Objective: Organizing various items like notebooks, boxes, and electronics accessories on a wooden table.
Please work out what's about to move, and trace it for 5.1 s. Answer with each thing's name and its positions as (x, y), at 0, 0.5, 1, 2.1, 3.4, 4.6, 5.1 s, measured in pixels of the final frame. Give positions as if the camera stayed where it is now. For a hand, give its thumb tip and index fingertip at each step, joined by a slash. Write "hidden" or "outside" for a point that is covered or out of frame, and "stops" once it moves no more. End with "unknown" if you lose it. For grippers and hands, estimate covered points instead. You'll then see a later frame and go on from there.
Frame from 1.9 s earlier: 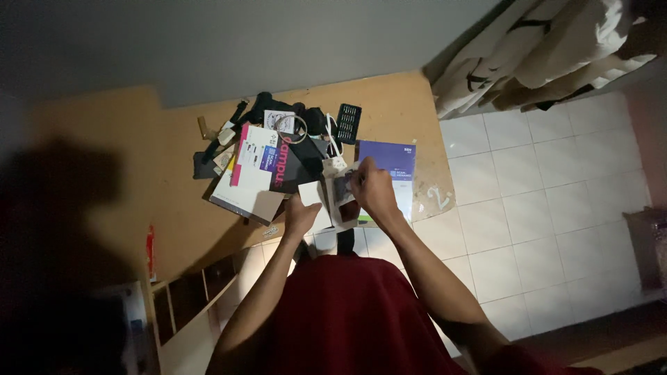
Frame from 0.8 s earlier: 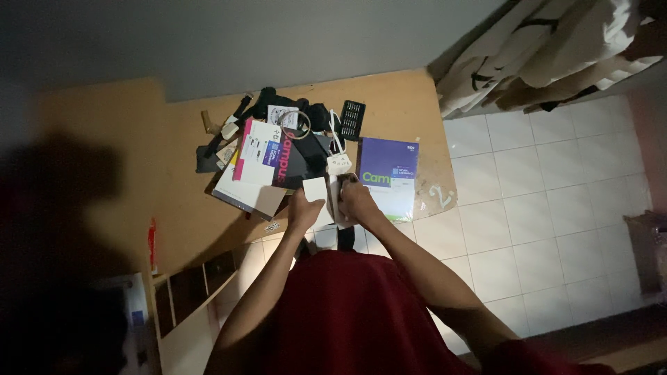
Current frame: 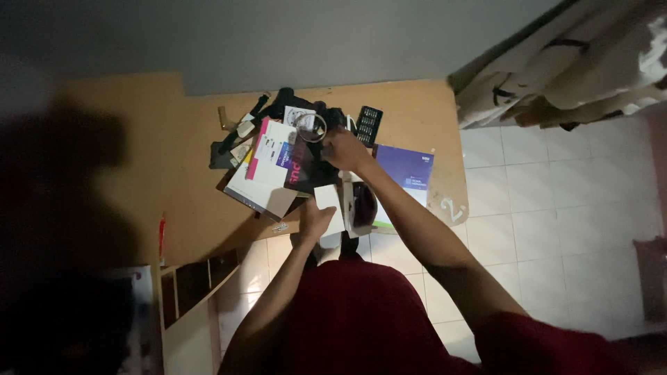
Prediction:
roll of tape: (312, 127) (327, 129) (327, 130) (358, 198) hidden (356, 205) (356, 205)
left hand: (334, 208)/(330, 201) (336, 203)/(325, 196) (335, 205)/(326, 201) (332, 208)/(326, 201) (334, 204)/(328, 197) (303, 199)/(316, 200) (249, 153)/(249, 153)
right hand: (324, 153)/(330, 150) (317, 147)/(310, 137) (320, 142)/(318, 136) (360, 190)/(364, 187) (364, 194)/(373, 185) (378, 204)/(372, 201) (371, 205)/(370, 194)

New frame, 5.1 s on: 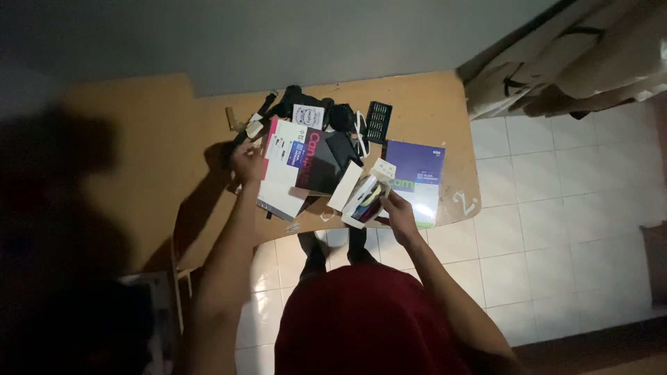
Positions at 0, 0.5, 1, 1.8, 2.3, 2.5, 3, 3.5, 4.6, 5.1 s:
small tan stick-shaped item: (230, 118) (224, 124) (220, 117) (364, 210) (364, 222) hidden hidden hidden hidden hidden
left hand: (257, 146)/(256, 146) (226, 133)/(222, 135) (229, 110)/(229, 116) (358, 220)/(358, 213) (339, 223)/(329, 221) (342, 224)/(333, 220) (337, 224)/(333, 221) (296, 200)/(299, 197) (254, 137)/(247, 133) (255, 124)/(253, 119)
right hand: (384, 198)/(382, 187) (385, 200)/(383, 193) (384, 204)/(382, 197) (370, 211)/(368, 206) (357, 217)/(361, 212) (351, 220)/(356, 214) (358, 220)/(352, 213) (381, 202)/(387, 186) (387, 206)/(391, 195) (387, 205)/(390, 194)

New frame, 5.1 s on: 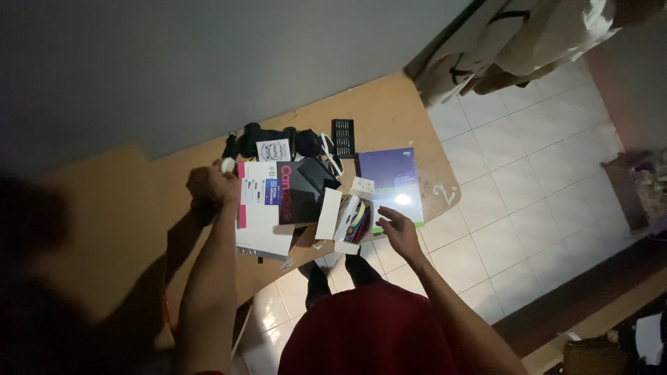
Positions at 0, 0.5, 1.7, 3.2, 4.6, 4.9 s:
open orange cardboard box with white flaps: (352, 220) (352, 220) (346, 223) (345, 228) (404, 87) (397, 70)
small white eraser-like block: (227, 166) (242, 175) (361, 219) hidden hidden hidden
left hand: (227, 169)/(223, 164) (239, 175)/(232, 172) (350, 216)/(348, 216) (353, 253)/(321, 233) (384, 117)/(367, 93) (375, 98)/(356, 73)
right hand: (381, 220)/(381, 207) (377, 214)/(375, 205) (367, 213)/(363, 204) (365, 232)/(351, 204) (404, 109)/(411, 100) (402, 89)/(407, 80)

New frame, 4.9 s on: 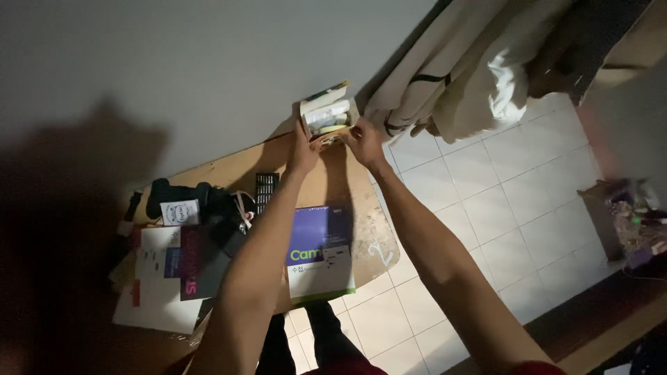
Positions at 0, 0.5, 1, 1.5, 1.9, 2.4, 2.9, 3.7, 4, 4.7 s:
open orange cardboard box with white flaps: (328, 120) (326, 117) (342, 133) stops
purple Campus notebook: (320, 253) (320, 253) (320, 253) (333, 256) (330, 250) (343, 245) (332, 258) outside outside hidden
black and pink Campus notebook: (181, 264) (181, 264) (181, 264) (181, 264) (181, 264) (213, 267) (170, 314) outside outside (354, 297)
left hand: (318, 141)/(299, 117) (321, 137)/(295, 119) (306, 158)/(300, 153) (319, 291)/(306, 272) (322, 280)/(308, 262) (250, 263)/(251, 263) (219, 270)/(215, 264) (203, 326)/(218, 306) (176, 273)/(206, 264) (332, 266)/(321, 255)
right hand: (341, 134)/(347, 126) (343, 127)/(347, 114) (348, 153)/(358, 135) (357, 271)/(360, 265) (357, 257)/(358, 257) (357, 250)/(378, 242) (352, 253)/(375, 245) (246, 262)/(244, 250) (304, 230)/(301, 227) (379, 271)/(375, 254)

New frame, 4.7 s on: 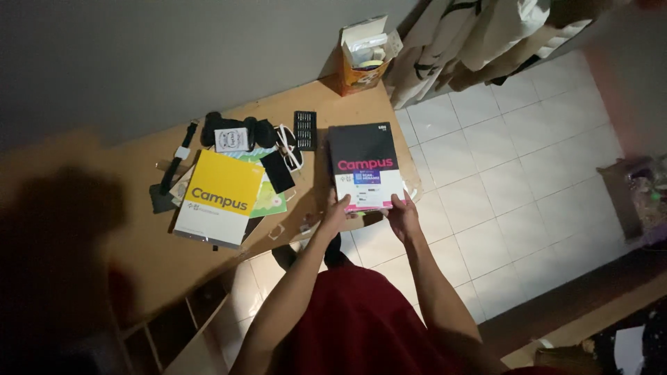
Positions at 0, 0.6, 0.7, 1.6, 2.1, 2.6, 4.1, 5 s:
black and pink Campus notebook: (366, 168) (369, 169) (367, 169) (362, 171) (364, 170) (363, 168) (341, 168) hidden
yellow Campus notebook: (219, 199) (219, 199) (219, 199) (219, 199) (219, 199) (223, 190) (237, 187) (362, 163)
left hand: (348, 195)/(338, 186) (348, 213)/(338, 198) (347, 214)/(335, 200) (341, 211)/(338, 210) (345, 209)/(340, 214) (237, 206)/(229, 200) (228, 223)/(231, 212) (345, 200)/(339, 194)
right hand: (393, 193)/(390, 180) (391, 199)/(391, 185) (389, 198)/(388, 185) (384, 198)/(387, 201) (387, 196)/(389, 199) (387, 192)/(389, 192) (286, 207)/(290, 188) (389, 178)/(387, 164)

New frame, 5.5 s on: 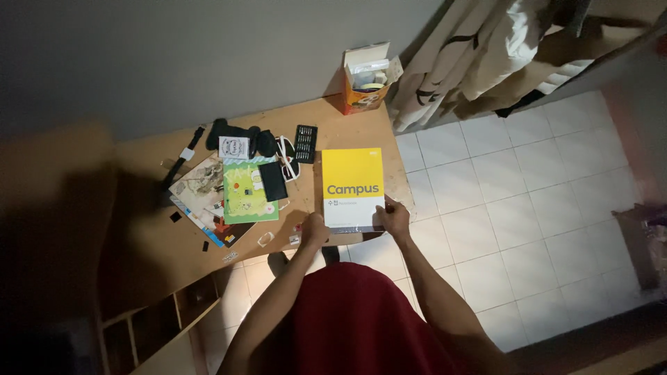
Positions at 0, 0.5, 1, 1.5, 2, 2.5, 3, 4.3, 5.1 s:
yellow Campus notebook: (353, 190) (352, 191) (353, 183) (357, 150) (361, 137) (347, 144) stops
illustrated Korea book: (211, 200) (211, 200) (211, 200) (211, 200) (211, 200) (211, 200) (211, 200) (194, 220) (229, 168)
blue illustrated book: (205, 231) (205, 231) (205, 231) (205, 231) (205, 231) (205, 231) (205, 231) (165, 235) (194, 185)
left hand: (327, 225)/(326, 225) (336, 209)/(331, 204) (328, 191)/(329, 202) (336, 172)/(339, 189) (351, 173)/(346, 176) (332, 204)/(323, 201) (216, 230)/(215, 226) (186, 252)/(184, 247) (202, 203)/(200, 203)
right hand: (377, 207)/(381, 193) (370, 207)/(374, 208) (375, 195)/(369, 204) (382, 168)/(381, 174) (386, 160)/(385, 168) (389, 193)/(390, 195) (316, 215)/(319, 210) (227, 217)/(229, 217) (269, 181)/(269, 170)

